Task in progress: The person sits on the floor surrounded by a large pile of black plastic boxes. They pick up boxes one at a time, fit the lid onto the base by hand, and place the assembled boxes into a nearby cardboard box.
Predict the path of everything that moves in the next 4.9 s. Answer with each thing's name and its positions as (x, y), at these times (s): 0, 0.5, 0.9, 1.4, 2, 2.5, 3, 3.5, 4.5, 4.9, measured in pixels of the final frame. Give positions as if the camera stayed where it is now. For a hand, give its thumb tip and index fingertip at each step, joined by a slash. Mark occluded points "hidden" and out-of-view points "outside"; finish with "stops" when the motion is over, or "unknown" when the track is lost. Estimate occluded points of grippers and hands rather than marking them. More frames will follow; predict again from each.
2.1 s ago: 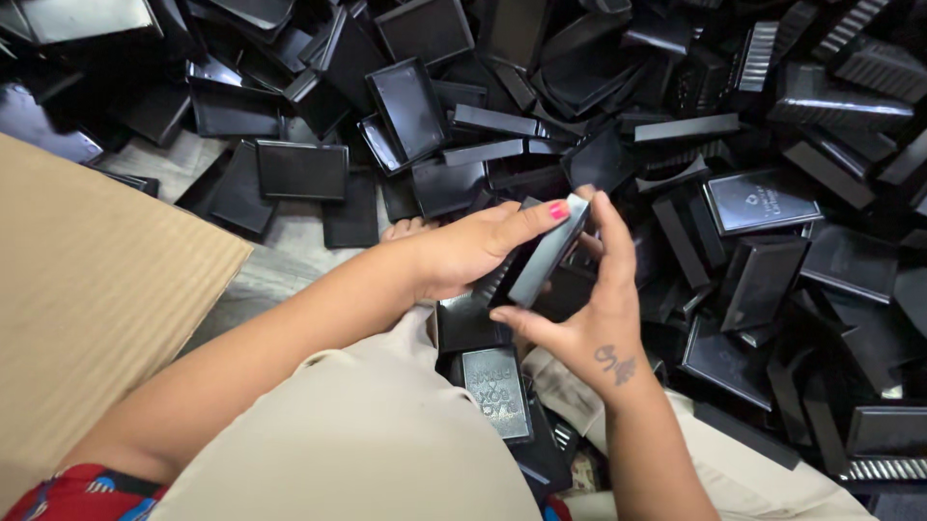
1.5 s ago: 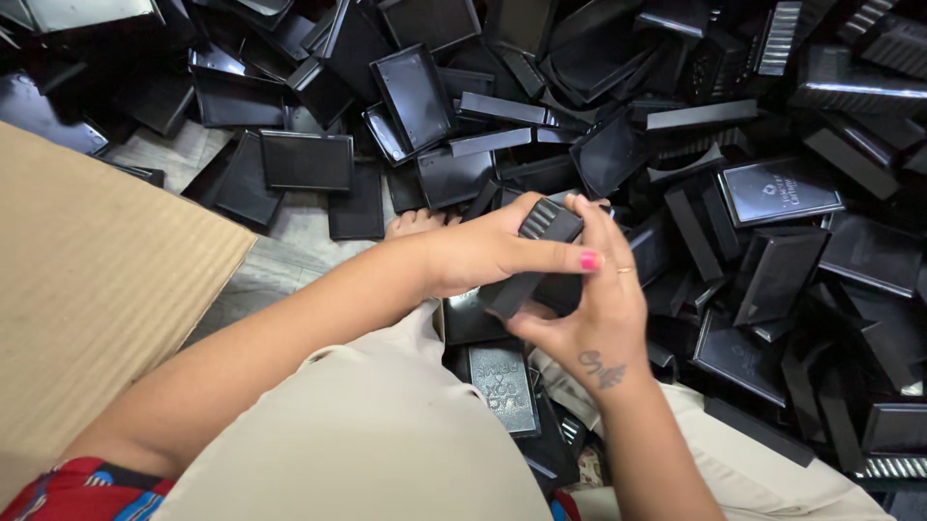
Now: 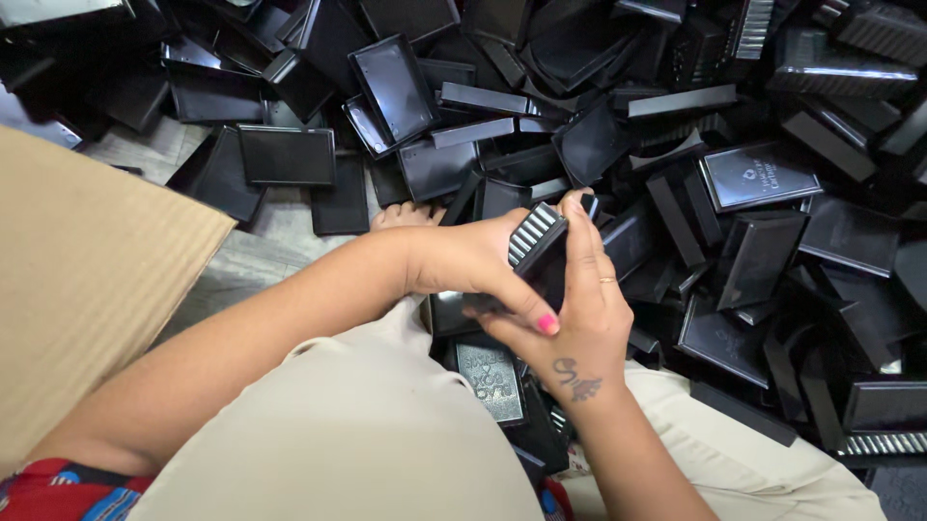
black ribbed plastic box base: (533, 243) (535, 201) (560, 246) (560, 252) (549, 256) (527, 357) (526, 198) (468, 240) (472, 306) (472, 306)
black plastic box lid: (552, 268) (559, 210) (584, 253) (589, 260) (574, 258) (545, 361) (538, 204) (505, 172) hidden hidden
black ribbed plastic box: hidden hidden hidden hidden hidden hidden (707, 209) (673, 222) (594, 254) (590, 260)
left hand: (545, 326)/(556, 270) (554, 300)/(580, 176) (549, 338)/(604, 214) (551, 316)/(583, 209) (562, 320)/(589, 234) (510, 406)/(535, 366) (537, 260)/(563, 193) (502, 127)/(534, 149) (545, 284)/(583, 226) (546, 294)/(579, 225)
right hand: (477, 310)/(575, 200) (477, 309)/(592, 196) (515, 283)/(587, 206) (529, 303)/(572, 216) (493, 318)/(516, 297) (614, 350)/(562, 321) (678, 230)/(713, 225) (762, 202)/(791, 177) (570, 298)/(597, 235) (559, 320)/(605, 231)

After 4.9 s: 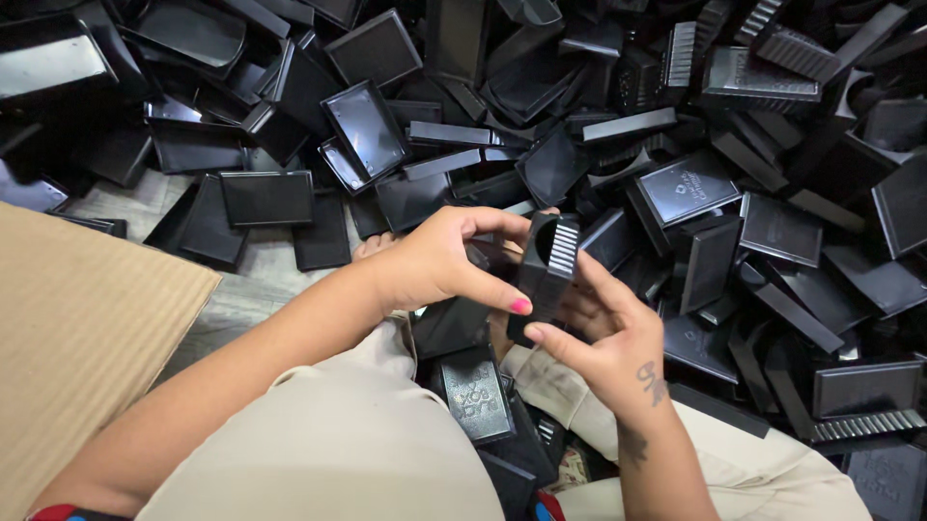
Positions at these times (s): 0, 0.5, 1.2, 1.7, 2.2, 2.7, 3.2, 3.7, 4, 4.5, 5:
black ribbed plastic box: (545, 275) (526, 384) (487, 393) (487, 393) hidden hidden hidden hidden hidden hidden hidden
glossy black plastic lid: hidden hidden hidden hidden hidden (477, 179) (397, 63) (398, 100) stops
black plastic box half: hidden hidden hidden hidden hidden (473, 214) (387, 182) (441, 197) (423, 194) (467, 189) hidden
left hand: (518, 310)/(545, 243) (516, 374)/(539, 342) (474, 162)/(502, 181) (455, 162)/(453, 159) (468, 177)/(468, 175) (457, 151)/(493, 171) (384, 104)/(402, 120) (408, 111)/(443, 146) (381, 102)/(420, 148) (437, 136)/(454, 119) (506, 175)/(499, 144)
right hand: (535, 333)/(570, 246) (583, 314)/(567, 326) (484, 289)/(489, 286) (513, 156)/(506, 111) (517, 151)/(513, 88) (489, 236)/(513, 148) (462, 153)/(474, 92) (451, 162)/(510, 137) (462, 144)/(498, 140) (460, 232)/(491, 159) (556, 266)/(579, 177)

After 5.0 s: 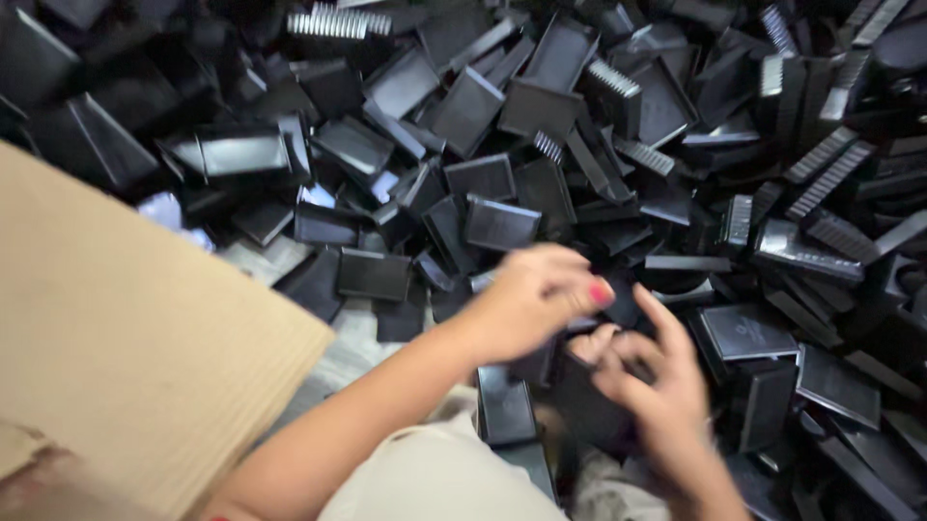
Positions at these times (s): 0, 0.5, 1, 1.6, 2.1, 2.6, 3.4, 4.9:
black ribbed plastic box: hidden hidden (540, 285) (613, 373) (595, 392) (598, 382) (599, 394) (628, 370)
left hand: (583, 297)/(575, 268) (529, 163)/(532, 131) (520, 339)/(500, 313) (598, 420)/(611, 397) (602, 430)/(613, 404) (604, 422)/(596, 379) (585, 424)/(612, 379) (628, 417)/(656, 333)
right hand: (614, 384)/(640, 306) (582, 497)/(572, 439) (608, 384)/(664, 323) (557, 431)/(661, 318) (556, 458)/(627, 332) (580, 438)/(631, 335) (560, 439)/(611, 340) (596, 435)/(637, 347)

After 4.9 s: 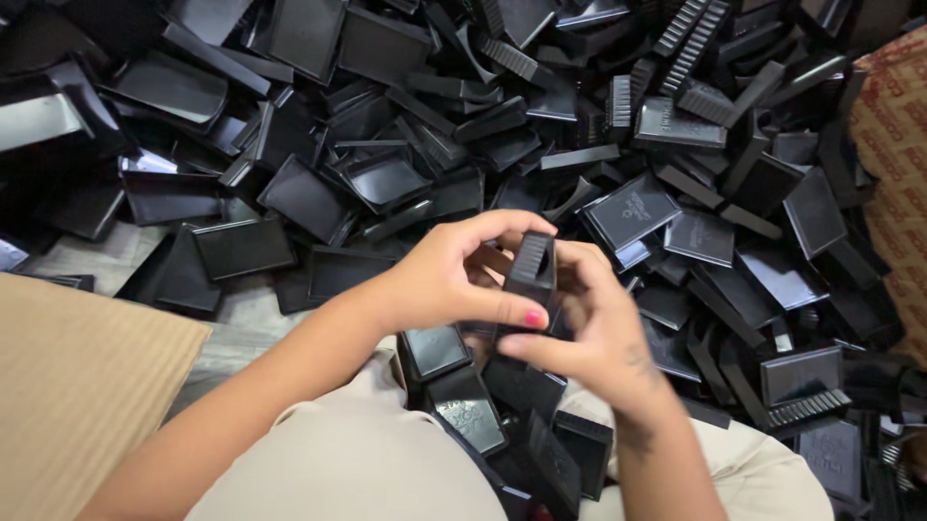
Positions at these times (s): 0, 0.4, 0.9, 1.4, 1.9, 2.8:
black ribbed plastic box: (529, 278) (533, 294) (531, 287) (536, 277) (567, 482) hidden
black embossed plastic lid: (633, 211) (633, 211) (633, 211) (633, 211) (633, 211) (478, 267)
left hand: (532, 323)/(551, 235) (529, 339)/(551, 254) (528, 332)/(544, 248) (529, 300)/(541, 225) (486, 207)/(479, 186) (479, 253)/(510, 228)
right hand: (507, 347)/(536, 253) (535, 359)/(549, 271) (520, 352)/(533, 270) (514, 317)/(553, 241) (623, 424)/(597, 398) (524, 244)/(518, 253)

